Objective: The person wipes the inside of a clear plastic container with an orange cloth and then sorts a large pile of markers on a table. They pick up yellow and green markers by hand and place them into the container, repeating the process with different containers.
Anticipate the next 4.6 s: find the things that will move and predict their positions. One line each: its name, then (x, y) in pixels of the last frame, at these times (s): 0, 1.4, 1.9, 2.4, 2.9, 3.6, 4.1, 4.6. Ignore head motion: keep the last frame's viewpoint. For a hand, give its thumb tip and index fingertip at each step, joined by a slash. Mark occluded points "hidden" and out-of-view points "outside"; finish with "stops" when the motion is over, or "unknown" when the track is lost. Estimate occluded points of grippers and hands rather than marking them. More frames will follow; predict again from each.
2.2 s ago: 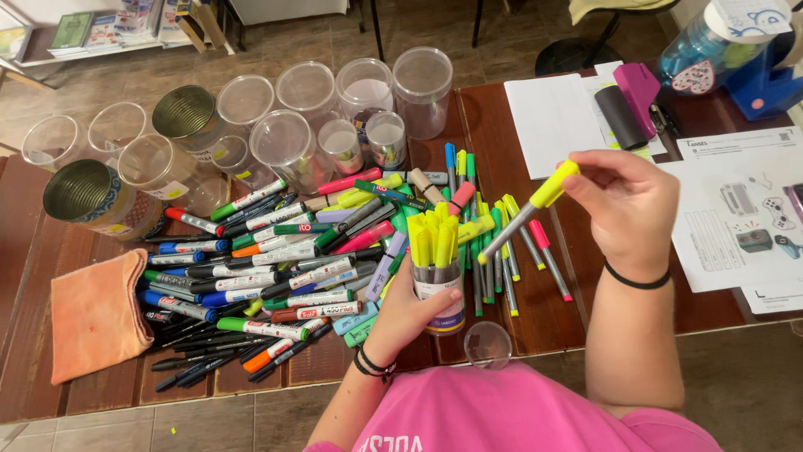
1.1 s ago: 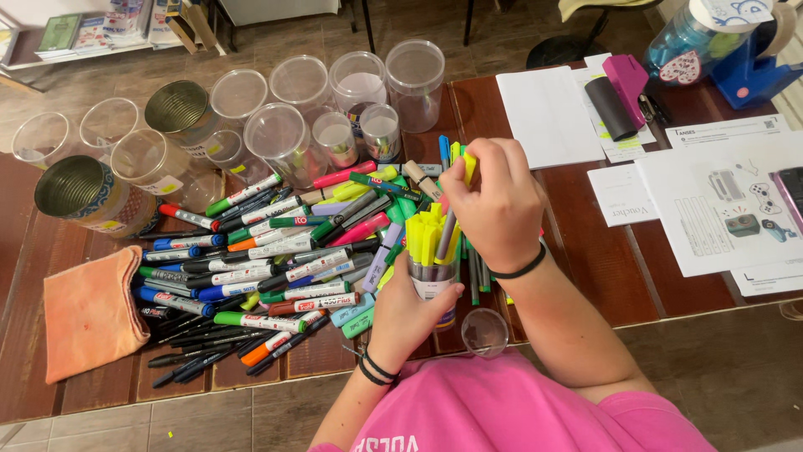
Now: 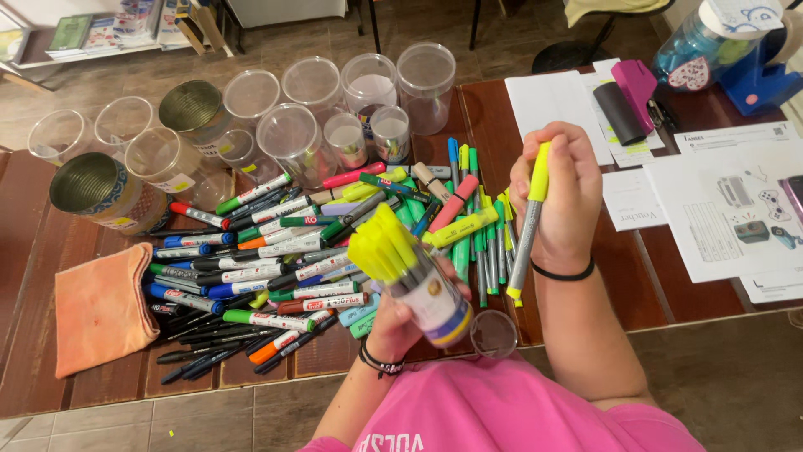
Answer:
clear labeled tub packed with yellow highlighters: (424, 291) (449, 326) (455, 317) (453, 307) (453, 320) (462, 337) (456, 324) (468, 306)
slim gray highlighter with yellow cap: (529, 223) (452, 266) (459, 272) (554, 186) (486, 216) (484, 258) (471, 281) hidden
left hand: (402, 312)/(430, 245) (467, 312)/(480, 281) (484, 335)/(470, 274) (457, 305)/(453, 246) (467, 322)/(463, 255) (490, 350)/(484, 275) (486, 329)/(458, 246) (496, 335)/(456, 241)
right hand: (561, 136)/(548, 137) (478, 258)/(424, 267) (446, 247)/(427, 248) (567, 186)/(610, 138) (484, 200)/(489, 154) (498, 236)/(483, 194) (471, 265)/(463, 246) (503, 316)/(455, 263)

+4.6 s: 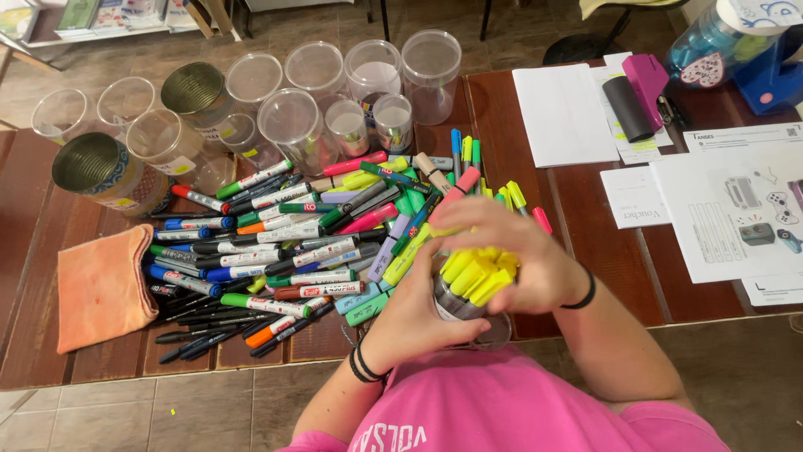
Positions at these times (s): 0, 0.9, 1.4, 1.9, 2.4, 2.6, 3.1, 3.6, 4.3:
clear labeled tub packed with yellow highlighters: (462, 296) (426, 282) (435, 291) (459, 284) (470, 276) (466, 270) stops
clear plastic tub lid: (494, 331) (494, 331) (509, 309) (534, 295) (539, 273) (530, 256) (516, 260) (537, 241) (520, 240)
left hand: (488, 326)/(453, 231) (446, 310)/(412, 235) (462, 305)/(437, 255) (479, 302)/(456, 251) (483, 294)/(464, 247) (471, 285)/(450, 242) (476, 286)/(445, 233) (465, 295)/(439, 247) (444, 287)/(419, 249)
right hand: (493, 306)/(448, 251) (500, 312)/(469, 235) (507, 346)/(504, 283) (518, 343)/(550, 257) (534, 314)/(548, 263) (534, 291)/(545, 233) (494, 287)/(514, 231) (556, 269)/(561, 207) (533, 285)/(543, 204)

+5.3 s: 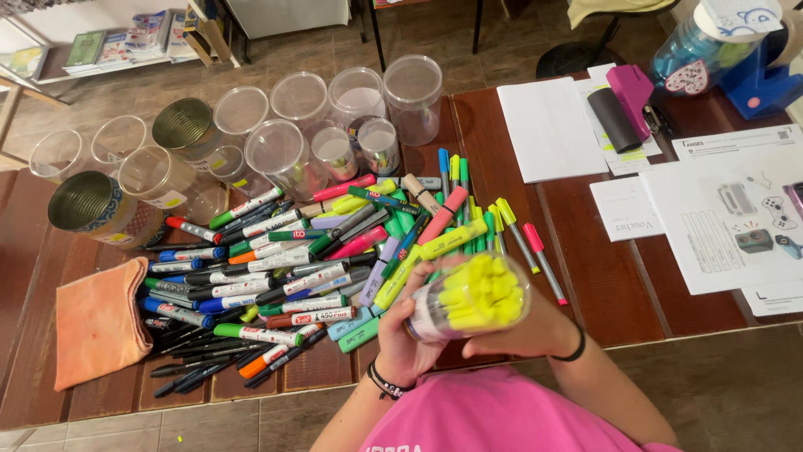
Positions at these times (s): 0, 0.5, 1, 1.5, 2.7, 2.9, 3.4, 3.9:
clear labeled tub packed with yellow highlighters: (454, 305) (558, 92) (485, 87) (472, 94) stops
clear plastic tub lid: (492, 294) (595, 63) (492, 61) (478, 69) stops
clear tub with white and blue label: (380, 153) (380, 153) (380, 153) (380, 153) (334, 273) (288, 306) (176, 370) (150, 384)
clear plastic tub lid: (378, 134) (378, 134) (378, 134) (378, 134) (342, 235) (295, 275) (182, 349) (147, 361)
left hand: (414, 301)/(433, 274) (434, 294)/(423, 285) (408, 290)/(405, 289) (402, 276)/(410, 293) (309, 321)/(276, 290) (226, 372)/(206, 326) (57, 441)/(79, 385) outside/(49, 404)
right hand: (467, 348)/(460, 256) (528, 128)/(557, 82) (468, 109)/(503, 70) (486, 120)/(513, 83) (325, 275)/(311, 218) (223, 253)/(219, 243) (101, 305)/(76, 271) (96, 299)/(105, 288)

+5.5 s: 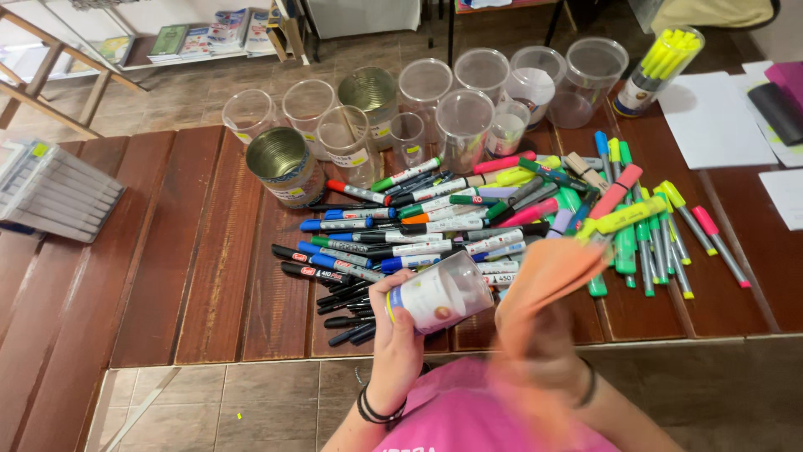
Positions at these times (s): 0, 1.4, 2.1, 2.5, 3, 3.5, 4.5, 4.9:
clear tub with white and blue label: (427, 299) (420, 288) (442, 301) (453, 319) (404, 287) (428, 307) (275, 325) (357, 293)
clear plastic tub lid: (465, 282) (421, 273) hidden hidden (382, 252) (430, 301) (245, 314) (337, 274)
orange cloth: (540, 308) (441, 323) (482, 294) (475, 295) (445, 294) (442, 349) (232, 288) (232, 288)
left hand: (398, 312)/(403, 283) (411, 285)/(431, 269) (444, 314)/(420, 278) (450, 328)/(433, 290) (399, 360)/(362, 259) (435, 310)/(397, 275) (282, 349)/(264, 308) (366, 319)/(343, 269)
right hand: (450, 328)/(443, 304) (436, 359)/(411, 342) (504, 324)/(464, 277) (523, 331)/(464, 285) (438, 330)/(423, 266) (432, 264)/(420, 280) (368, 386)/(403, 373) (516, 421)/(505, 437)

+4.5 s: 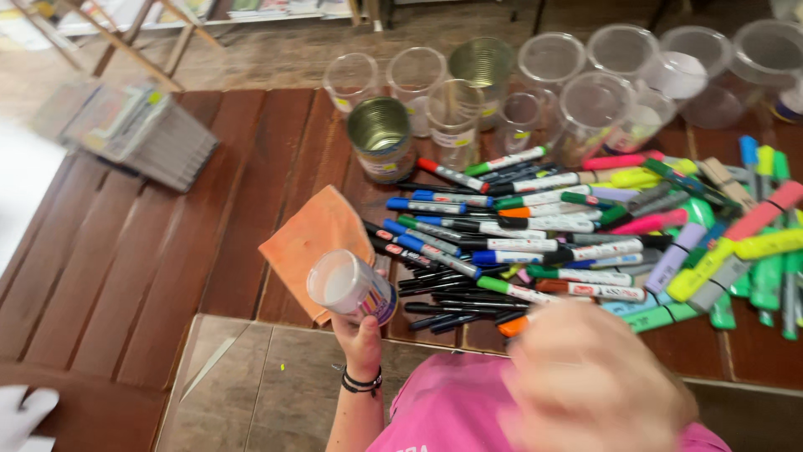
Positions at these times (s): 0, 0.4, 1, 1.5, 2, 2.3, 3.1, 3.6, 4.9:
clear tub with white and blue label: (363, 294) (452, 275) (743, 329) (748, 315) (788, 304) outside (783, 343) (792, 349) (791, 345)
clear plastic tub lid: (336, 279) (432, 253) outside outside outside stops
left hand: (371, 319)/(351, 275) (463, 305)/(436, 248) (746, 373)/(701, 294) (763, 345)/(719, 287) outside/(787, 275) outside outside/(780, 310) outside/(789, 305) outside/(772, 294)
right hand: (502, 386)/(535, 378) outside (785, 366)/outside outside outside outside outside outside outside

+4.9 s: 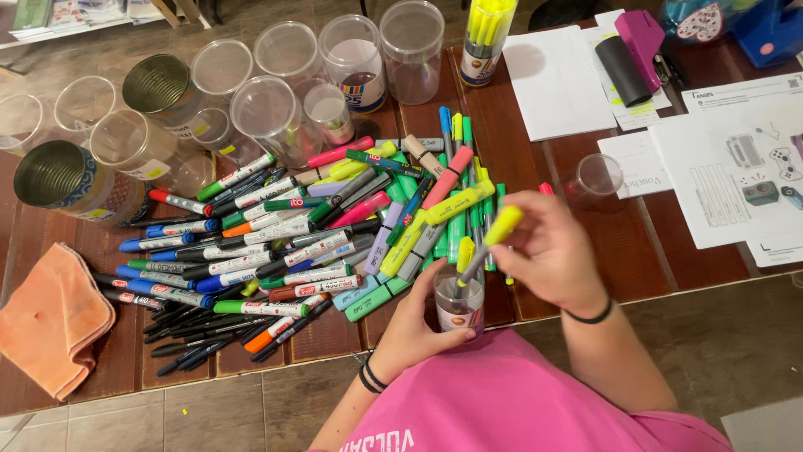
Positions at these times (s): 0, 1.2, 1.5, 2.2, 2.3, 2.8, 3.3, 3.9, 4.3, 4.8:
clear tub with white and blue label: (459, 305) (462, 308) (459, 309) (434, 311) (431, 310) (462, 316) (498, 307) (477, 289) (466, 297) (446, 299)
slim gray highlighter with yellow cap: hidden (527, 218) (475, 250) hidden hidden hidden hidden hidden hidden hidden
slim gray highlighter with yellow cap: hidden hidden hidden (487, 208) (487, 208) (479, 185) (489, 176) (553, 191) (475, 253) (451, 257)
thick yellow highlighter: (459, 202) (459, 202) (459, 202) (457, 201) (452, 208) (475, 224) stops
left hand: (471, 334)/(447, 261) (474, 340)/(452, 256) (468, 337)/(444, 256) (445, 335)/(417, 264) (441, 334)/(411, 263) (466, 343)/(448, 270) (503, 338)/(490, 261) (488, 323)/(467, 246) (478, 327)/(455, 247) (454, 323)/(430, 253)
right hand: (496, 252)/(508, 203) (532, 209)/(559, 160) (481, 250)/(489, 206) (505, 191)/(487, 180) (503, 185)/(481, 179) (476, 174)/(478, 159) (472, 159)/(486, 144) (560, 174)/(588, 123) (486, 241)/(479, 216) (501, 153)/(501, 133)

